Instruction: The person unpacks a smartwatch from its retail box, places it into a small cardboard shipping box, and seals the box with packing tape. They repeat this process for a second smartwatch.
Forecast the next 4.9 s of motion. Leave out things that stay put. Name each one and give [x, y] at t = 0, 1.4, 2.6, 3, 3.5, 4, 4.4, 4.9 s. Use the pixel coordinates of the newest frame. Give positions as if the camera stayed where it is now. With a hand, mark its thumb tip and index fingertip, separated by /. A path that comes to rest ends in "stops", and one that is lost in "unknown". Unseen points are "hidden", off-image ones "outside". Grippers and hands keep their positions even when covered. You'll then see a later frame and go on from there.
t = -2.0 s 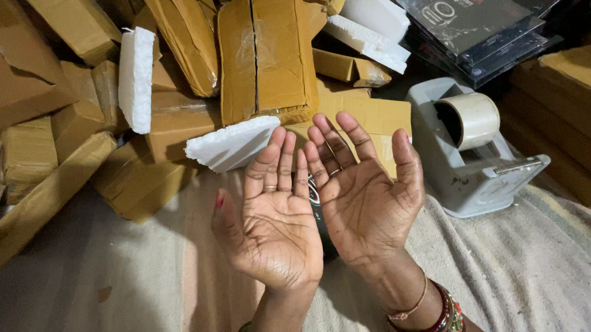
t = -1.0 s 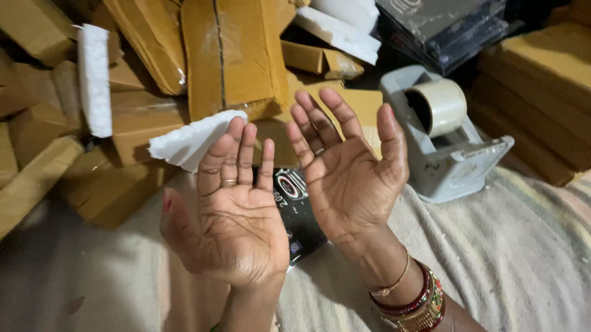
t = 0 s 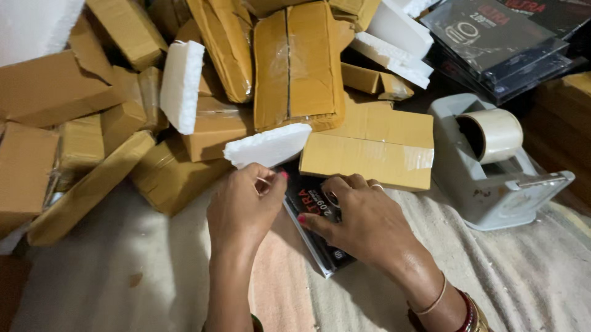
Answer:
long white foam slab: [268, 148] [87, 171] outside outside outside stops
worn orange taped cardboard box: [297, 66] [297, 66] [111, 206] [154, 207] [154, 207] [154, 207] [154, 207] [136, 213]
yellow-tan cardboard box: [368, 148] [368, 148] [368, 148] [368, 148] [364, 142] [359, 141] [377, 80] [383, 72]
left hand: [284, 178]/[275, 186] [97, 185]/[111, 173] [7, 230]/outside [21, 222]/outside [283, 188]/[268, 162] [262, 190]/[235, 172] [265, 168]/[248, 137] [224, 170]/[193, 134]
right hand: [300, 220]/[327, 186] [353, 153]/[382, 111] [149, 255]/[163, 222] [266, 197]/[264, 173] [376, 194]/[396, 108] [360, 198]/[367, 102] [380, 141]/[391, 75] [424, 92]/[383, 70]

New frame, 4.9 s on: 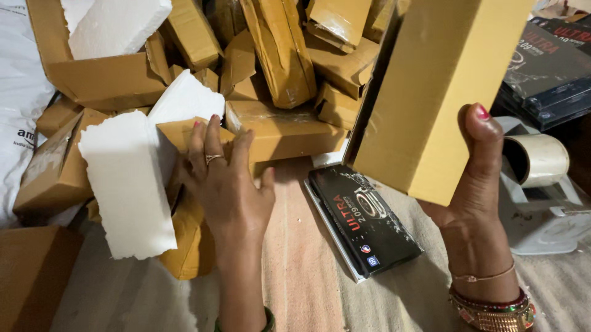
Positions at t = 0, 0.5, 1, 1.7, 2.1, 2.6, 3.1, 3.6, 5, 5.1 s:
worn orange taped cardboard box: [192, 203] [164, 211] [172, 229] [195, 233] stops
yellow-tan cardboard box: [434, 92] [505, 71] [488, 66] [415, 132] [430, 115] [468, 121] stops
black ULTRA smartwatch box lid: [364, 221] [364, 221] [364, 221] [364, 221] [364, 221] [364, 221] [393, 188] [401, 185] [417, 191] [417, 191]
white smartwatch box tray: hidden hidden hidden hidden hidden hidden [354, 224] [355, 223] [314, 221] [313, 217]
left hand: [269, 172]/[247, 137] [193, 178]/[164, 149] [241, 163]/[197, 148] [364, 200]/[359, 182] [368, 220]/[364, 198] [390, 227]/[380, 198] [329, 193]/[306, 178] [323, 195]/[311, 197] [311, 192]/[319, 193] [304, 188]/[313, 184]
right hand: [476, 113]/[431, 90] [440, 142]/[563, 107] [434, 130]/[529, 74] [408, 153]/[439, 120] [441, 129]/[495, 105] [354, 209]/[379, 171] [391, 193]/[402, 152] [407, 168]/[417, 153] [451, 157]/[523, 128] [439, 161]/[498, 125]

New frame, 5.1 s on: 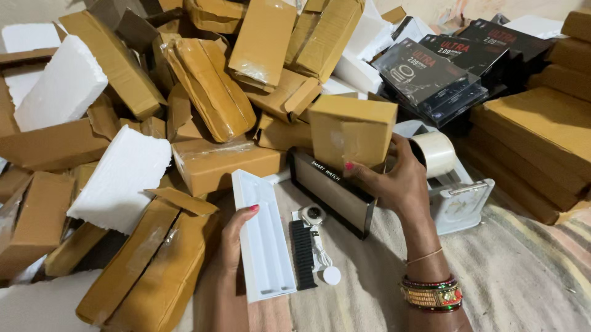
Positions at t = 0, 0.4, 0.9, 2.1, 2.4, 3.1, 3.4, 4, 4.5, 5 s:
yellow-tan cardboard box: [353, 134] [339, 135] [80, 237] [96, 293] stops
white smartwatch box tray: [264, 235] [272, 235] [276, 207] [248, 231] [261, 236] [283, 231] [282, 229] [263, 227] [277, 228] [283, 223]
white charging cable: [324, 258] [324, 258] [324, 258] [324, 258] [324, 258] [299, 231] [294, 236] [289, 237] [302, 239] [300, 236]
black ribbed watch strap: [302, 254] [302, 254] [302, 254] [302, 254] [302, 254] [302, 254] [302, 254] [302, 254] [313, 223] [256, 241]
left hand: [250, 210]/[261, 205] [259, 204]/[280, 200] [255, 197]/[280, 203] [233, 203]/[263, 197] [239, 215]/[267, 203] [246, 199]/[265, 194] [242, 201]/[258, 195] [217, 204]/[234, 196] [234, 202]/[251, 194] [246, 197]/[264, 195]
right hand: [348, 168]/[388, 132] [343, 171]/[365, 135] [169, 244]/[114, 211] [370, 183]/[368, 162] [324, 240]/[333, 237] [297, 222]/[299, 223] [289, 223]/[292, 212] [316, 242]/[317, 235] [336, 219]/[347, 227] [280, 241]/[281, 223]

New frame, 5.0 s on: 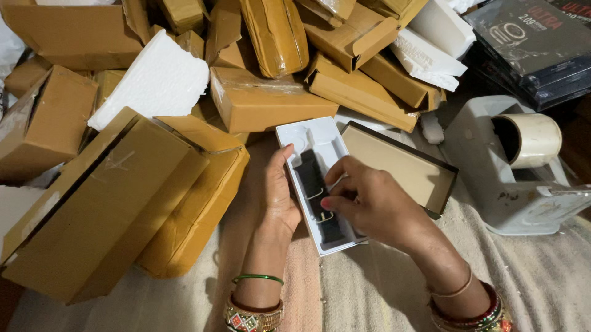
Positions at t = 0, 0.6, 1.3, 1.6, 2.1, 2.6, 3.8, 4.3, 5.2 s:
black ULTRA smartwatch box lid: [402, 169] [377, 160] [395, 157] stops
white smartwatch box tray: [321, 184] [308, 185] [311, 193] [318, 198] [347, 208] [351, 211] [354, 220] [357, 223] [345, 217]
white charging cable: [338, 204] [337, 200] [338, 212] [341, 218] [368, 235] [371, 239] [374, 251] [379, 254] [369, 242]
black ribbed watch strap: [319, 196] [301, 205] [302, 212] [307, 216] [334, 224] [337, 227] [341, 233] [343, 238] [334, 232]
smartwatch body: hidden hidden [359, 192] [372, 141] [375, 143] [358, 157] [343, 156] [341, 165] [324, 164]
left hand: [288, 145]/[306, 149] [265, 148]/[285, 144] [271, 152]/[288, 149] [281, 155]/[299, 156] [318, 158]/[331, 165] [320, 158]/[337, 162] [323, 161]/[340, 165] [322, 161]/[340, 163] [317, 164]/[330, 170]
right hand: [325, 203]/[328, 184] [380, 191]/[391, 166] [365, 206]/[353, 186] [376, 156]/[374, 126] [392, 135]/[376, 123] [362, 153]/[369, 131] [358, 145]/[359, 141] [354, 154]/[356, 150] [389, 154]/[394, 148]

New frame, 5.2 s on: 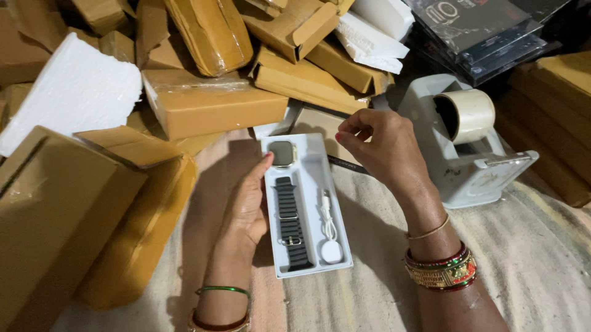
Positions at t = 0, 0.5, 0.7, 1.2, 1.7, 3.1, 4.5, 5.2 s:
black ULTRA smartwatch box lid: [337, 138] [337, 138] [337, 138] [335, 143] [351, 147] [351, 147] [355, 150] [319, 178]
white smartwatch box tray: [306, 206] [292, 200] [293, 199] [288, 199] [256, 184] [280, 234] [284, 215] [271, 213]
white charging cable: [329, 229] [319, 216] [320, 216] [316, 217] [291, 197] [301, 245] [306, 224] hidden
black ribbed watch strap: [291, 223] [281, 218] [282, 217] [278, 218] [252, 208] [263, 246] [269, 230] [262, 216]
smartwatch body: [281, 153] [263, 149] [265, 148] [261, 149] [218, 139] [252, 194] [255, 175] [249, 171]
white paper leaflet: [311, 193] [311, 193] [311, 193] [311, 193] [311, 193] [350, 182] [285, 212] hidden
left hand: [271, 154]/[286, 158] [253, 153]/[267, 152] [255, 151]/[269, 149] [250, 152]/[264, 152] [205, 143]/[224, 135] [232, 200]/[249, 197] [249, 187]/[259, 182] [242, 182]/[258, 183]
right hand: [342, 137]/[347, 131] [346, 181]/[361, 127] [345, 183]/[361, 131] [344, 170]/[344, 162] [326, 184]/[338, 172] [338, 194]/[353, 176] [362, 189]/[363, 178] [375, 199]/[347, 192]

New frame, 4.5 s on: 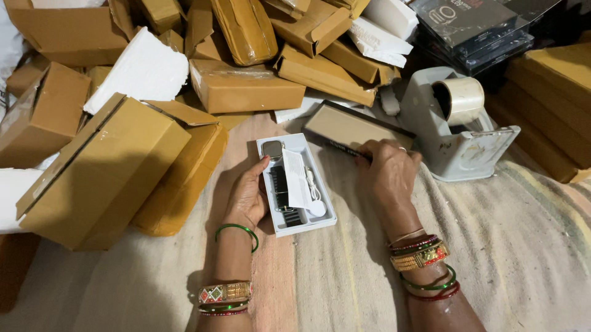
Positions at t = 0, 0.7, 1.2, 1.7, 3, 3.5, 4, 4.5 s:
black ULTRA smartwatch box lid: [358, 134] [326, 153] [293, 158] [293, 164] [287, 172] [292, 184] [292, 171] [318, 165]
white smartwatch box tray: [295, 184] [285, 182] [293, 185] [287, 181] [283, 176] [289, 186] [289, 175] [315, 172]
black ribbed watch strap: [283, 196] [277, 184] [291, 213] hidden hidden hidden hidden hidden
left hand: [267, 158]/[275, 156] [261, 154]/[274, 157] [262, 154]/[274, 154] [265, 151]/[278, 150] [249, 148]/[245, 141] [241, 152]/[240, 150] [231, 148]/[233, 151] [246, 158]/[249, 160]
right hand: [361, 158]/[362, 150] [368, 158]/[345, 154] [284, 193]/[297, 146] [260, 192]/[304, 157] [284, 220]/[289, 161] [305, 190]/[317, 171] [331, 165]/[326, 143] [352, 151]/[355, 140]

